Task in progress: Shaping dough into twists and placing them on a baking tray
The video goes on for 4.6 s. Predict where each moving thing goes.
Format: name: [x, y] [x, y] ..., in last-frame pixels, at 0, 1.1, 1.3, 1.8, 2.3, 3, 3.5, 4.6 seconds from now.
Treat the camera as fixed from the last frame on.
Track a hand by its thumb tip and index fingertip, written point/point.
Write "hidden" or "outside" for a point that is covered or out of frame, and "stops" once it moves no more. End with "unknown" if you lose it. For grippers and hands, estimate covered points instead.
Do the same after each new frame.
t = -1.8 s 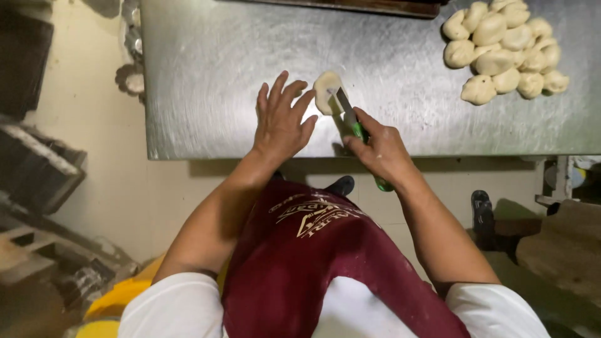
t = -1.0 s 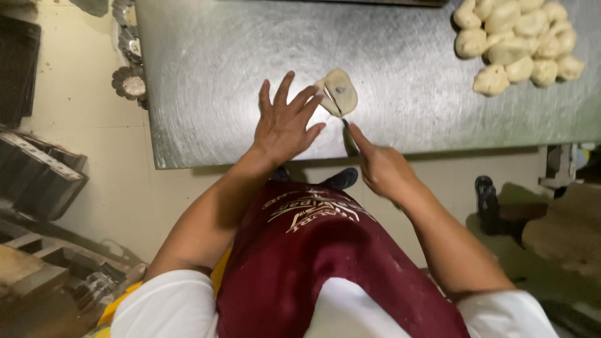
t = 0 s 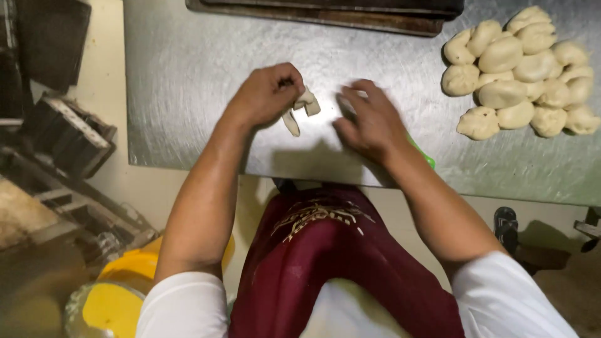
green-handled knife: [409, 141] [399, 124] stops
filled dough piece: [300, 105] [291, 108] [288, 106] [295, 118] [315, 141] outside outside outside
left hand: [296, 87]/[302, 92] [296, 159]/[290, 154] [302, 162]/[294, 156] [294, 121]/[283, 97] [309, 142]/[312, 110] outside outside [343, 9]/outside
right hand: [339, 123]/[339, 87] [308, 165]/[306, 153] [318, 155]/[313, 147] [309, 104]/[309, 99] [332, 145]/[332, 130] [406, 0]/outside outside [544, 31]/[552, 20]

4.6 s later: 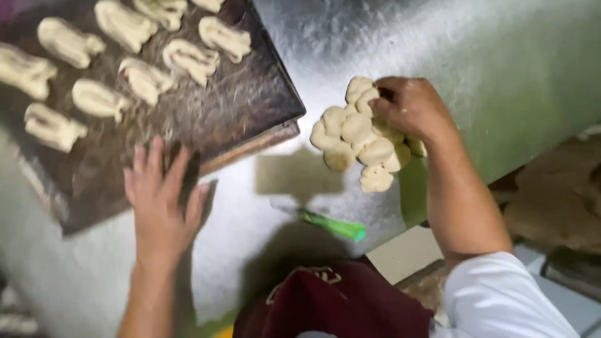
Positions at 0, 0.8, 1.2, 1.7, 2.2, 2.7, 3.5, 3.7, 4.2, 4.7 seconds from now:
green-handled knife: [321, 221] [321, 221] [312, 217] [301, 213] [312, 198] [321, 203] [274, 234] [275, 218] [257, 229] [265, 222]
filled dough piece: [381, 101] [228, 257] [232, 249] [237, 240] [245, 236] [243, 244] [232, 247] [228, 250] [233, 225] [229, 237]
left hand: [206, 188]/[186, 153] [236, 318]/[215, 311] [282, 242]/[265, 233] [286, 235]/[243, 224] [282, 232]/[239, 225] [275, 244]/[231, 230] [241, 268]/[227, 248] [227, 279]/[215, 260] [253, 257]/[236, 243] [252, 255]/[235, 247]
right hand: [375, 105]/[376, 88] [260, 274]/[245, 267] [209, 220]/[202, 211] [305, 222]/[303, 210] [335, 216]/[313, 190] [326, 226]/[311, 203] [287, 256]/[261, 231] [287, 244]/[266, 222] [273, 251]/[241, 233] [288, 251]/[254, 233]

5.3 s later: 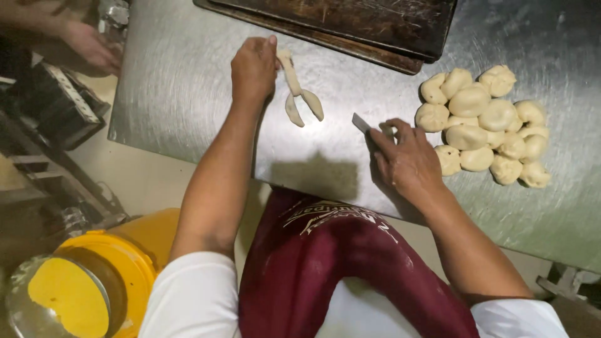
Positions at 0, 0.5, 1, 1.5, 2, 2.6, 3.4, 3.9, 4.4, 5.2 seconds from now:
green-handled knife: [383, 134] [397, 151] [397, 151] [397, 151] [397, 151] [397, 151] [397, 151] [397, 151] [391, 151] [382, 151]
filled dough piece: [295, 88] [291, 90] [279, 104] [298, 137] [275, 77] outside outside hidden hidden hidden
filled dough piece: [498, 80] [498, 80] [498, 80] [498, 80] [498, 80] [498, 80] [516, 80] [402, 95] [303, 108] [306, 113]
left hand: [275, 40]/[271, 50] [281, 115]/[280, 107] [296, 152]/[278, 142] [297, 137]/[294, 124] [275, 73]/[279, 59] outside [243, 100]/[236, 75] [189, 141]/[185, 120] [315, 151]/[318, 127] [314, 146]/[301, 92]
right hand: [376, 155]/[367, 130] [325, 111]/[323, 105] [305, 114]/[307, 106] [315, 151]/[313, 139] [293, 101]/[304, 83] outside [518, 75]/[531, 59] unknown

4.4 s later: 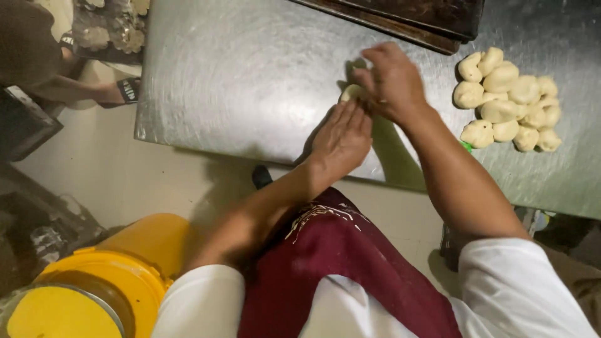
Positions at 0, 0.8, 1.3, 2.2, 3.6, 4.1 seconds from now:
green-handled knife: [426, 132] [417, 132] [405, 135] [349, 119] [429, 117] [429, 117]
filled dough piece: [352, 95] [360, 100] [354, 103] [353, 99] [358, 72] [343, 87]
left hand: [366, 138]/[368, 113] [369, 133]/[358, 79] [322, 132]/[329, 98] [332, 134]/[340, 112] [343, 111]/[329, 96] [340, 125]/[330, 117]
right hand: [358, 72]/[362, 52] [423, 149]/[421, 129] [413, 144]/[416, 130] [352, 144]/[351, 113] [363, 114]/[368, 106] [345, 135]/[346, 127]

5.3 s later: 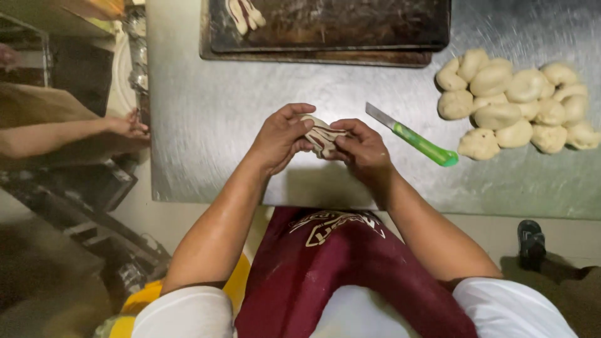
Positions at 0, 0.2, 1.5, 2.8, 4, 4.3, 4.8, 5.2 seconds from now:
green-handled knife: [412, 137] [412, 137] [412, 137] [410, 140] [347, 168] [404, 161] [434, 153] [434, 153]
filled dough piece: [321, 135] [310, 97] [303, 17] stops
filled dough piece: [492, 77] [492, 77] [516, 94] [328, 135] [325, 138] [333, 131] [322, 118] [313, 137]
left hand: [312, 125]/[311, 110] [307, 101]/[308, 78] [300, 133]/[282, 100] [353, 177]/[336, 135] [339, 161]/[334, 145] [335, 136]/[332, 139] [327, 147]/[308, 129] [314, 156]/[312, 145]
right hand: [335, 142]/[332, 128] [315, 120]/[325, 91] [512, 101]/[516, 90] [416, 164]/[409, 127] [361, 189]/[346, 149] [418, 191]/[399, 157] [342, 145]/[347, 140] [335, 161]/[334, 154]

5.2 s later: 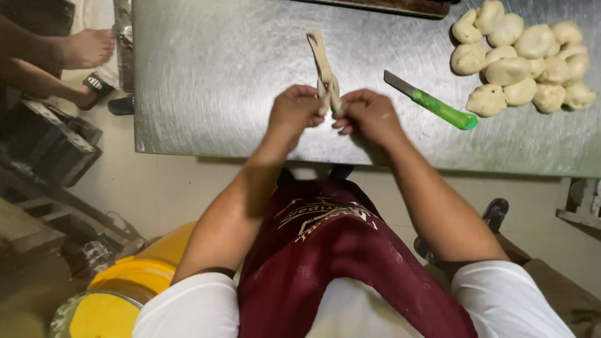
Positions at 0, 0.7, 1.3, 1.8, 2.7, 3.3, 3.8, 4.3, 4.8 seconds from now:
green-handled knife: [431, 102] [431, 102] [431, 102] [431, 102] [431, 102] [431, 96] [431, 90] [370, 120] [365, 139]
filled dough piece: [325, 75] [340, 96] [364, 63] outside outside hidden hidden hidden hidden
filled dough piece: [489, 16] [489, 16] [489, 16] [489, 16] outside [338, 92] [346, 82] [346, 88] [345, 91]
left hand: [318, 104]/[315, 94] [327, 100]/[316, 77] [342, 68]/[336, 57] outside [334, 73]/[317, 38] [371, 128]/[363, 98] [382, 126]/[365, 81] [338, 124]/[333, 97] [338, 129]/[332, 106]
right hand: [341, 108]/[339, 103] [339, 69]/[337, 70] [364, 89]/[363, 72] outside outside [337, 68]/[342, 47] [408, 88]/[403, 61] [382, 151]/[371, 106] [378, 181]/[368, 139]

